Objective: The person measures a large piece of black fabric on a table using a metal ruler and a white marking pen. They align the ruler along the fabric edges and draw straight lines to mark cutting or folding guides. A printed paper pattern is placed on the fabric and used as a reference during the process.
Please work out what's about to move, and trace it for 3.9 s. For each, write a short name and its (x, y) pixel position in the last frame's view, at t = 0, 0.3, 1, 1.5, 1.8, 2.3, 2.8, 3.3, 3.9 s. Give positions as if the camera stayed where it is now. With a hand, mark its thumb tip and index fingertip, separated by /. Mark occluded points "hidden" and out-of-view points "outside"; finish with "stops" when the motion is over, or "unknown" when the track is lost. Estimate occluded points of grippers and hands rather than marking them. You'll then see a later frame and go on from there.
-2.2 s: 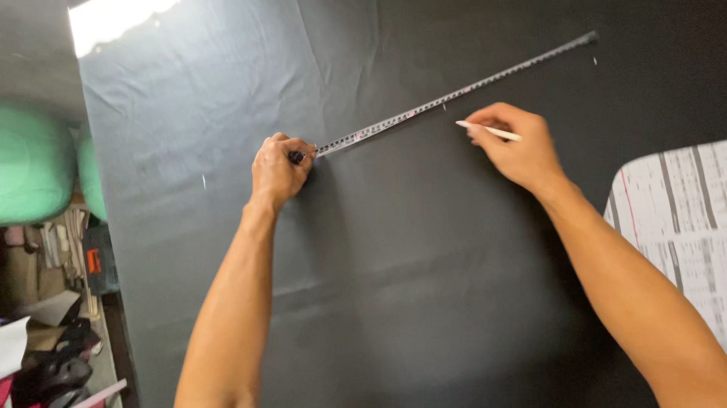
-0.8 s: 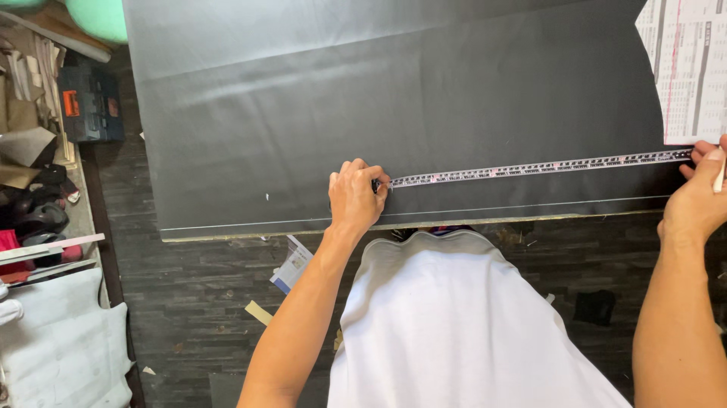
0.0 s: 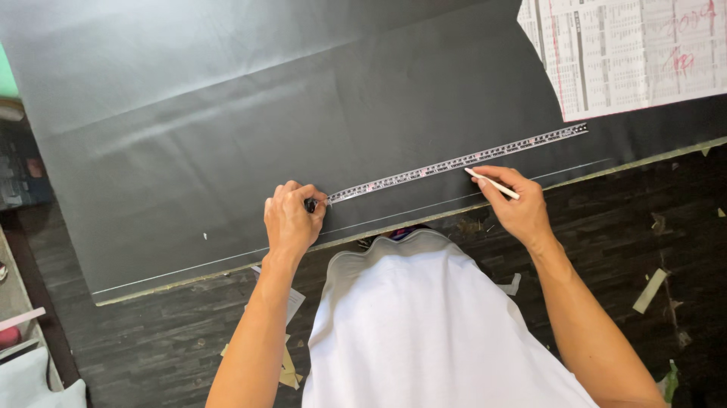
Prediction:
metal tape measure: (449, 165) (450, 165) (446, 166) (444, 159) (436, 166) (431, 167) (447, 159) (351, 167) (337, 176)
white marking pen: (492, 184) (483, 184) (480, 180) (618, 142) (600, 141) (593, 141) (621, 137) (508, 136) (489, 141)
left hand: (322, 204)/(322, 199) (322, 203)/(322, 197) (320, 203)/(320, 198) (322, 201)/(320, 198) (319, 207)/(318, 202) (318, 211)/(316, 207) (310, 198)/(312, 192) (224, 198)/(222, 193) (208, 208)/(205, 204)
right hand: (481, 182)/(477, 169) (470, 182)/(467, 168) (467, 177)/(463, 166) (602, 133)/(599, 125) (589, 135)/(586, 126) (582, 137)/(581, 130) (605, 126)/(605, 119) (495, 135)/(492, 120) (471, 142)/(467, 128)

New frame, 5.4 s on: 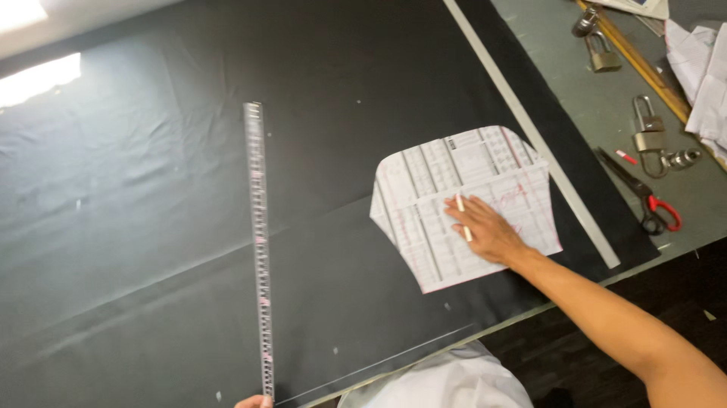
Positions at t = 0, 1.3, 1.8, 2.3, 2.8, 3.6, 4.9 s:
metal tape measure: hidden (341, 260) (344, 256) (350, 254) (353, 249) (382, 229) (400, 237)
white marking pen: (463, 218) (431, 120) (429, 124) (431, 124) (465, 84) (487, 321) (419, 159)
printed paper pattern: (466, 209) (466, 200) (462, 198) (463, 199) (438, 156) (418, 194) (415, 190)
right hand: (454, 226)/(447, 209) (434, 152)/(429, 137) (435, 151)/(433, 143) (434, 149)/(429, 142) (449, 95)/(452, 92) (471, 325)/(472, 331) (417, 175)/(409, 161)

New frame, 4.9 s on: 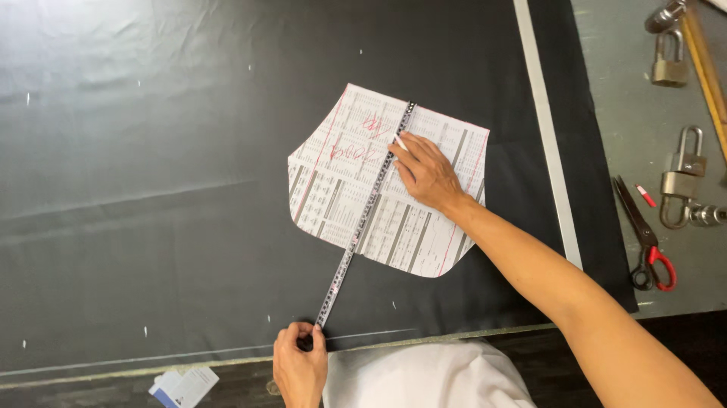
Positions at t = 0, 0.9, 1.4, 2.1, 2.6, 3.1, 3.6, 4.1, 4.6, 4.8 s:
metal tape measure: (362, 223) (366, 208) (372, 195) (373, 193) (376, 193) (378, 197) (373, 203) (372, 196) stops
left hand: (317, 326)/(313, 333) (321, 319)/(314, 325) (335, 290)/(326, 295) (337, 288)/(328, 296) (338, 287)/(330, 295) (342, 290)/(334, 297) (334, 296)/(326, 303) (328, 291)/(321, 299) stops

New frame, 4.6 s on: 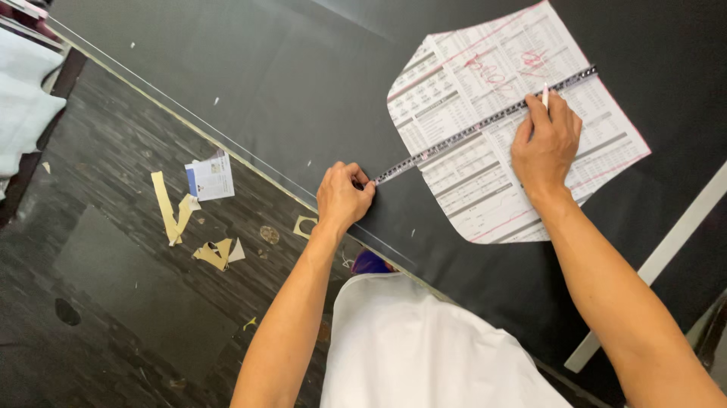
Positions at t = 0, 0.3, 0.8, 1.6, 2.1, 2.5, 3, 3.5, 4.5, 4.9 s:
metal tape measure: (477, 128) (476, 126) (406, 138) (427, 146) (422, 149) stops
white marking pen: (545, 97) (544, 97) (623, 92) (443, 169) (398, 189) (399, 187) (399, 188) (399, 189) (454, 140) (541, 30)
printed paper pattern: (512, 126) (512, 126) (558, 122) (632, 113) stops
left hand: (372, 183)/(362, 184) (371, 181)/(361, 183) (357, 236)/(351, 241) (364, 241)/(356, 248) (359, 245)/(355, 247) (358, 246)/(354, 247) (359, 246)/(353, 249) (360, 246)/(354, 251) (363, 244)/(357, 249) (365, 242)/(358, 246)
right hand: (528, 113)/(528, 100) (527, 117)/(529, 98) (584, 121)/(613, 83) (442, 184)/(427, 175) (401, 202)/(387, 193) (403, 201)/(388, 191) (404, 202)/(390, 192) (403, 203)/(388, 193) (428, 163)/(442, 126) (523, 23)/(516, 28)

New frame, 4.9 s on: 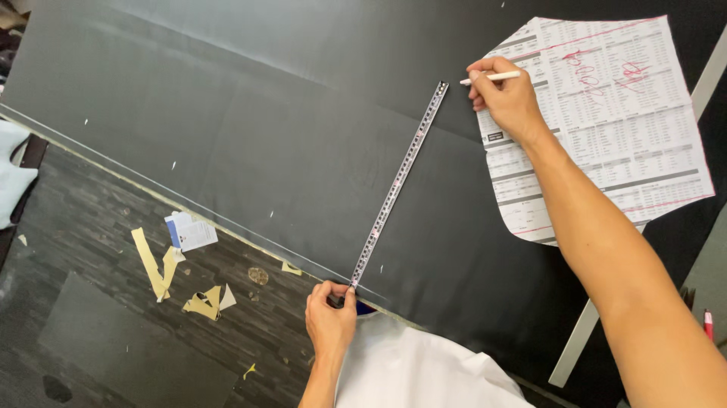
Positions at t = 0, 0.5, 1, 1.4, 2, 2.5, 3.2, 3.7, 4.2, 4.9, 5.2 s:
metal tape measure: (394, 190) (398, 190) (397, 191) (401, 193) (412, 195) (221, 146) (64, 117) (27, 99) (6, 73) (28, 81) (23, 80)
white marking pen: (491, 77) (484, 78) (482, 80) (484, 81) (508, 85) (537, 131) (370, 93) (244, 64) (84, 13) outside outside
left hand: (351, 289)/(345, 295) (351, 288)/(346, 294) (352, 290)/(347, 295) (352, 289)/(347, 295) (356, 289)/(352, 291) (200, 243)/(196, 243) (63, 201)/(57, 201) (12, 175)/(9, 174) outside (3, 182)/outside outside
right hand: (473, 73)/(468, 76) (468, 78)/(466, 83) (465, 84)/(466, 88) (465, 82)/(467, 86) (485, 87)/(483, 88) (517, 128)/(517, 128) (353, 94)/(356, 95) (228, 62)/(235, 65) (74, 17)/(80, 20) outside outside

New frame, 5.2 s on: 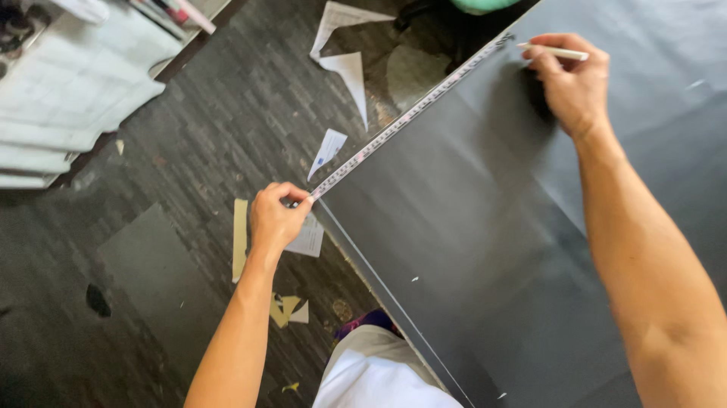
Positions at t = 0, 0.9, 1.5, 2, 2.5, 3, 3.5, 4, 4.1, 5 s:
metal tape measure: (404, 121) (404, 130) (404, 133) (400, 132) (409, 127) (567, 288) (555, 294) (567, 302) (568, 306) (535, 287)
white marking pen: (553, 51) (557, 60) (554, 66) (542, 63) (588, 114) outside outside outside outside (724, 259)
left hand: (310, 201)/(304, 198) (308, 207)/(304, 205) (311, 206)/(306, 204) (312, 207)/(307, 206) (318, 194)/(313, 191) (455, 365)/(450, 360) (456, 360)/(450, 355) (452, 362)/(447, 360) (452, 364)/(448, 362) (446, 362)/(440, 357)
right hand: (537, 50)/(532, 44) (543, 55)/(538, 50) (539, 61)/(533, 62) (532, 61)/(528, 61) (578, 105)/(568, 102) outside outside outside outside (716, 254)/(705, 245)

